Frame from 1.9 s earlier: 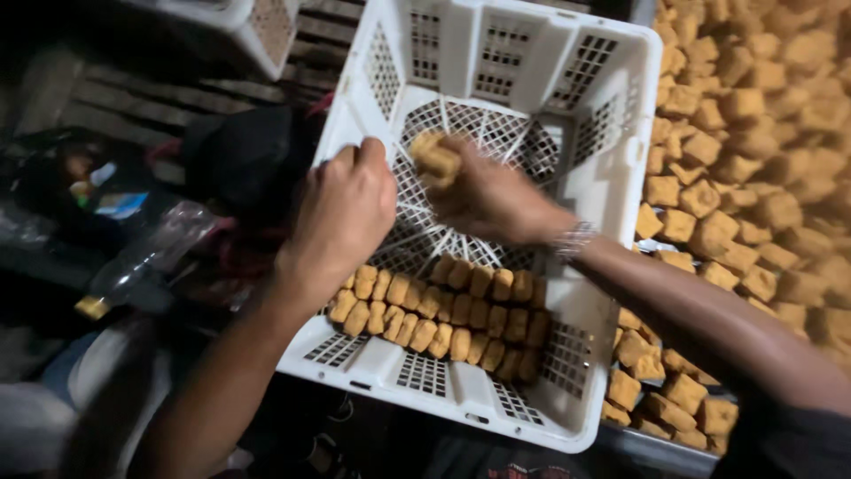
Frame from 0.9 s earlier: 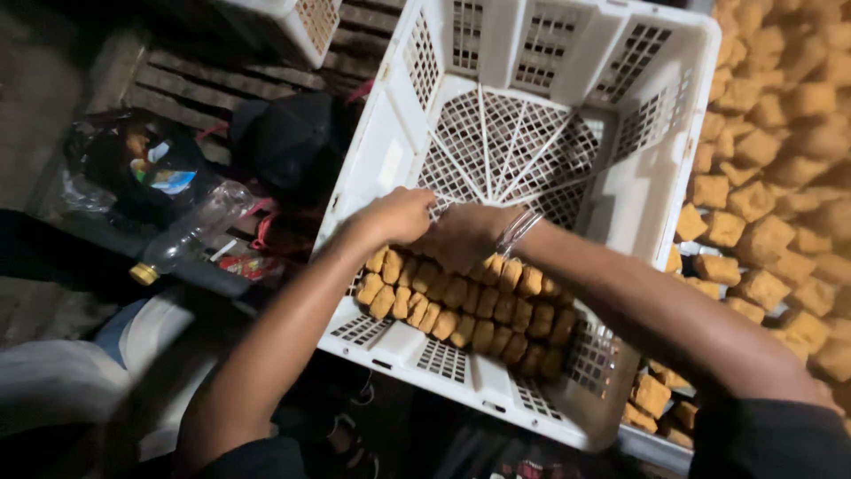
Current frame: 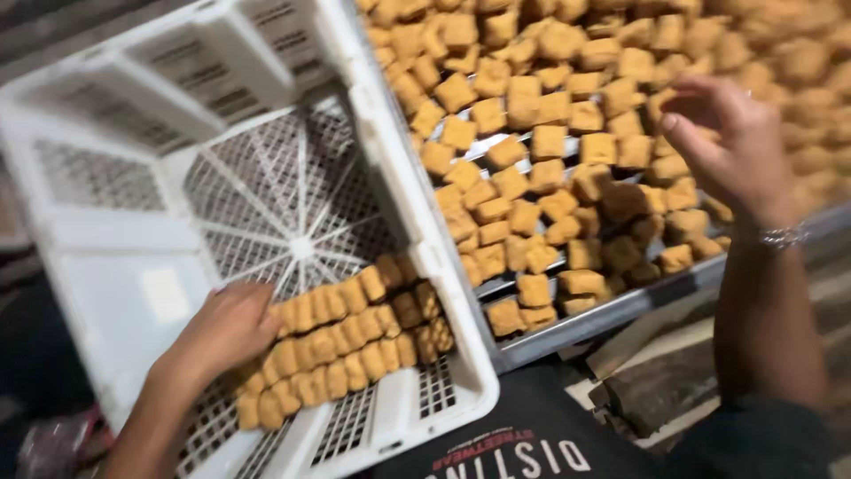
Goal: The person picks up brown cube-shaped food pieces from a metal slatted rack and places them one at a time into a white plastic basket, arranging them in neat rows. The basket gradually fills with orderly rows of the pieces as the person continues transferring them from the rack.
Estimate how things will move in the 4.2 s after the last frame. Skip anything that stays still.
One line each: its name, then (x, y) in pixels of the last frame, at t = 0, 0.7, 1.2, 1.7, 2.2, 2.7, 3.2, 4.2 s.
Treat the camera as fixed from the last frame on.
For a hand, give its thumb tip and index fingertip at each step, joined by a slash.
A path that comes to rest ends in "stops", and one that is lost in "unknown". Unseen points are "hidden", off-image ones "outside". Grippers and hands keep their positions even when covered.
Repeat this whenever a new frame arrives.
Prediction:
bunch of brown tofu cubes: hidden (588, 186) (539, 177) (510, 132) (489, 89) (494, 90) (469, 106) (342, 243)
left hand: (271, 317)/(264, 314) (258, 294)/(237, 271) (260, 300)/(243, 274) (275, 310)/(259, 278) (277, 309)/(262, 278) (285, 309)/(270, 273) (286, 302)/(271, 268) (314, 259)/(325, 240)
right hand: (667, 122)/(675, 97) (589, 204)/(606, 176) (548, 203)/(532, 163) (502, 163)/(506, 116) (484, 127)/(489, 69) (477, 126)/(487, 65) (465, 155)/(472, 82) (371, 237)/(340, 247)

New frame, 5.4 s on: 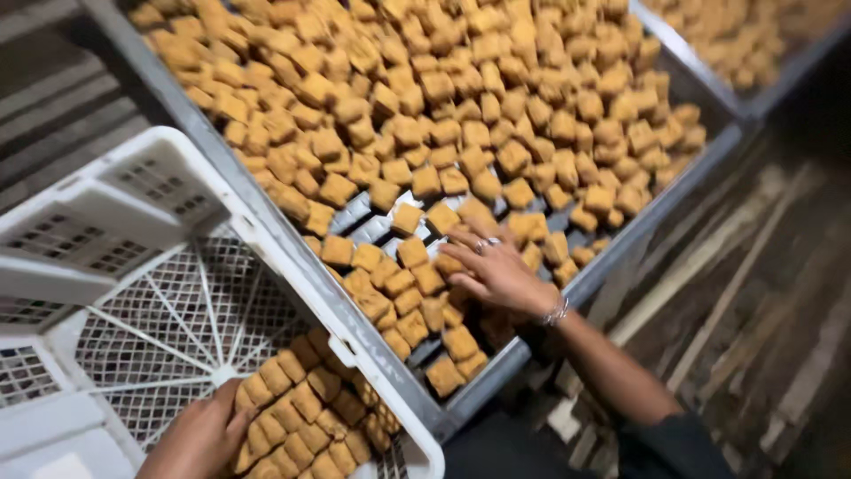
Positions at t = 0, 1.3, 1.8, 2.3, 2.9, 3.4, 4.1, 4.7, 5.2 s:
bunch of brown tofu cubes: hidden (514, 153) (502, 174) (484, 188) (468, 150) (379, 174) (293, 287) (204, 405) (200, 419)
left hand: (250, 406)/(247, 387) (253, 409)/(241, 385) (261, 405)/(244, 375) (269, 404)/(247, 373) (271, 399)/(246, 365) (241, 379)/(222, 368) (18, 390)/(25, 394) (166, 419)/(167, 412) (152, 478)/(154, 464)
right hand: (464, 272)/(457, 243) (503, 171)/(514, 146) (482, 195)/(506, 150) (462, 212)/(477, 168) (447, 183)/(493, 118) (378, 205)/(370, 150) (157, 416)/(125, 415) (176, 401)/(179, 393) (168, 474)/(176, 449)

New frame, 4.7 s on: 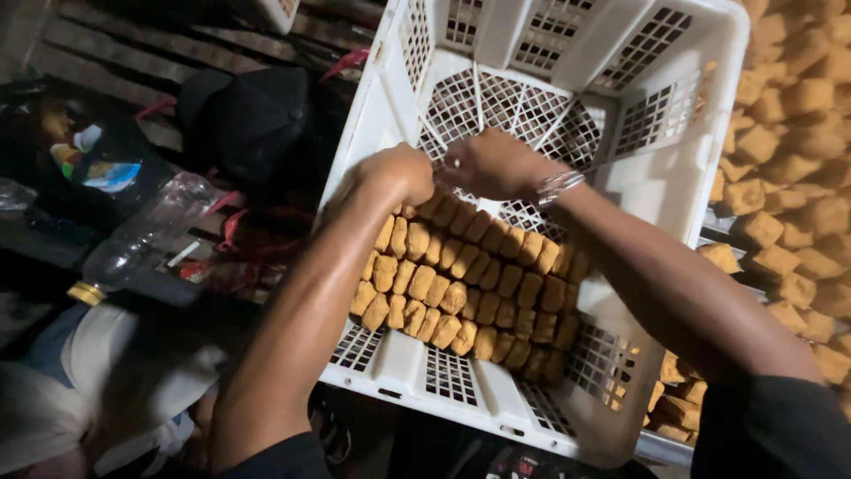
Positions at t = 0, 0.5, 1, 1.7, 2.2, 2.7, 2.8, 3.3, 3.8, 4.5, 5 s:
bunch of brown tofu cubes: (436, 208) (446, 217) (458, 228) stops
bunch of brown tofu cubes: hidden hidden (781, 405) (836, 394) (807, 357) (794, 353) (847, 358) (846, 333) (779, 289) (790, 253) (542, 189)
left hand: (418, 190)/(414, 184) (370, 208)/(373, 200) (401, 218)/(422, 161) (413, 201)/(412, 155) (418, 199)/(416, 155) (420, 198)/(416, 156) (424, 203)/(422, 158) (433, 202)/(428, 156) (443, 206)/(437, 163) (459, 214)/(463, 168) (503, 168)/(523, 157)
right hand: (444, 190)/(440, 185) (406, 226)/(415, 216) (774, 399)/(799, 383) (786, 380)/(833, 388) (775, 369)/(833, 356) (755, 362)/(822, 344) (780, 346)/outside (777, 327)/outside (716, 294)/(808, 271) (715, 264)/(835, 243) (559, 231)/(525, 198)

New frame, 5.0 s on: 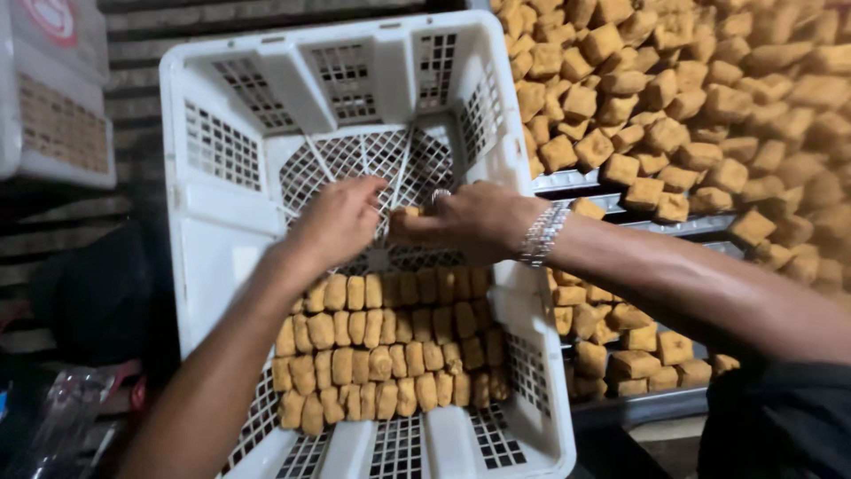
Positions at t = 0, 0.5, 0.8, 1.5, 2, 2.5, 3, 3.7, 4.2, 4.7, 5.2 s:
bunch of brown tofu cubes: (410, 221) (429, 259) (432, 251) stops
bunch of brown tofu cubes: hidden hidden hidden hidden (727, 319) (719, 279) (729, 230) (606, 212) (639, 173) (609, 156) (408, 122)
left hand: (370, 215)/(387, 194) (398, 264)/(392, 248) (376, 270)/(381, 252) (379, 261)/(373, 237) (375, 261)/(368, 237) (374, 263)/(369, 239) (384, 268)/(379, 239) (392, 265)/(387, 234) (397, 265)/(388, 241) (398, 256)/(387, 230) (300, 120)/(293, 122)
right hand: (450, 246)/(407, 230) (432, 261)/(431, 259) (464, 225)/(449, 210) (769, 305)/(771, 289) (722, 336)/(749, 322) (700, 296)/(733, 275) (697, 249)/(741, 216) (601, 227)/(609, 196) (617, 206)/(649, 161) (585, 185)/(609, 131) (413, 187)/(408, 71)

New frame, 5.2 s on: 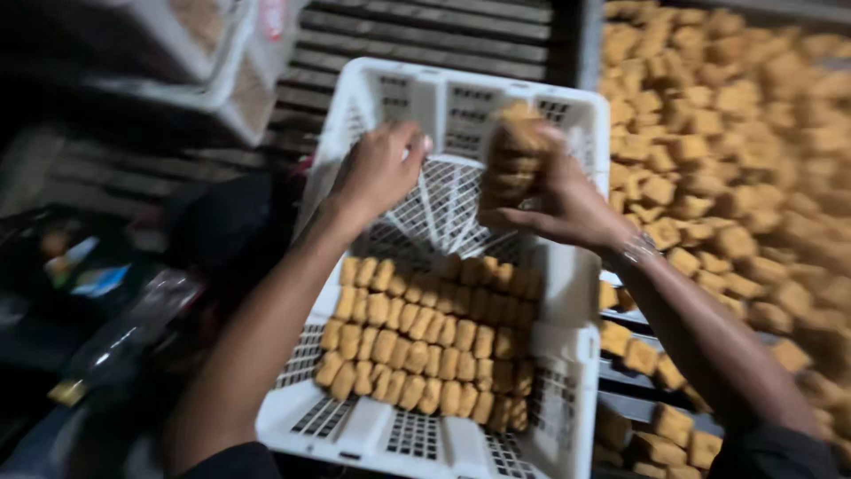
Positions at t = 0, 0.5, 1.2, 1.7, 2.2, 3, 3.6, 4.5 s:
bunch of brown tofu cubes: hidden hidden hidden (728, 411) (742, 372) (756, 339) (740, 379) (716, 364)
left hand: (425, 141)/(416, 142) (420, 200)/(397, 215) (417, 248)/(377, 246) (405, 243)/(391, 213) (398, 240)/(388, 208) stops
right hand: (498, 218)/(528, 126) (419, 263)/(403, 248) (754, 379)/(755, 358) (722, 403)/(740, 400) (723, 374)/(756, 371) (703, 346)/(750, 326) (707, 394)/(755, 367) (673, 374)/(752, 345)

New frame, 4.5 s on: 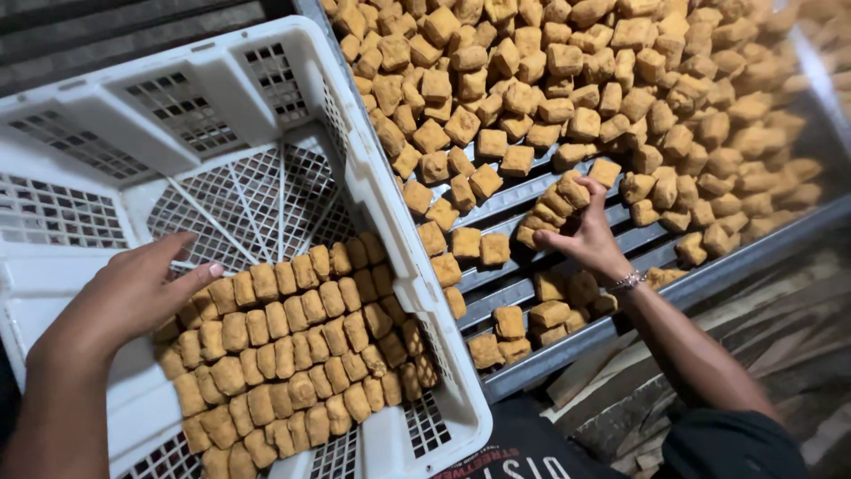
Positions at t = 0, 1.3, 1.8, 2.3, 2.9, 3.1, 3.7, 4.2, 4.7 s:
bunch of brown tofu cubes: (553, 209) (286, 227) (314, 230) stops
brown tofu cube: hidden hidden hidden hidden hidden hidden hidden (599, 269) (573, 237)
left hand: (215, 269)/(182, 239) (269, 233)/(285, 214) (283, 252)/(286, 238) (266, 251)/(268, 242) (282, 240)/(276, 202) (286, 230)/(279, 195) (263, 245)/(261, 221) stops
right hand: (533, 233)/(574, 172) (331, 223)/(295, 228) (320, 212)/(301, 209) (478, 216)/(470, 193) (408, 221)/(392, 183) (404, 269)/(377, 211) (471, 284)/(459, 247) (646, 254)/(633, 245) (568, 250)/(588, 235)

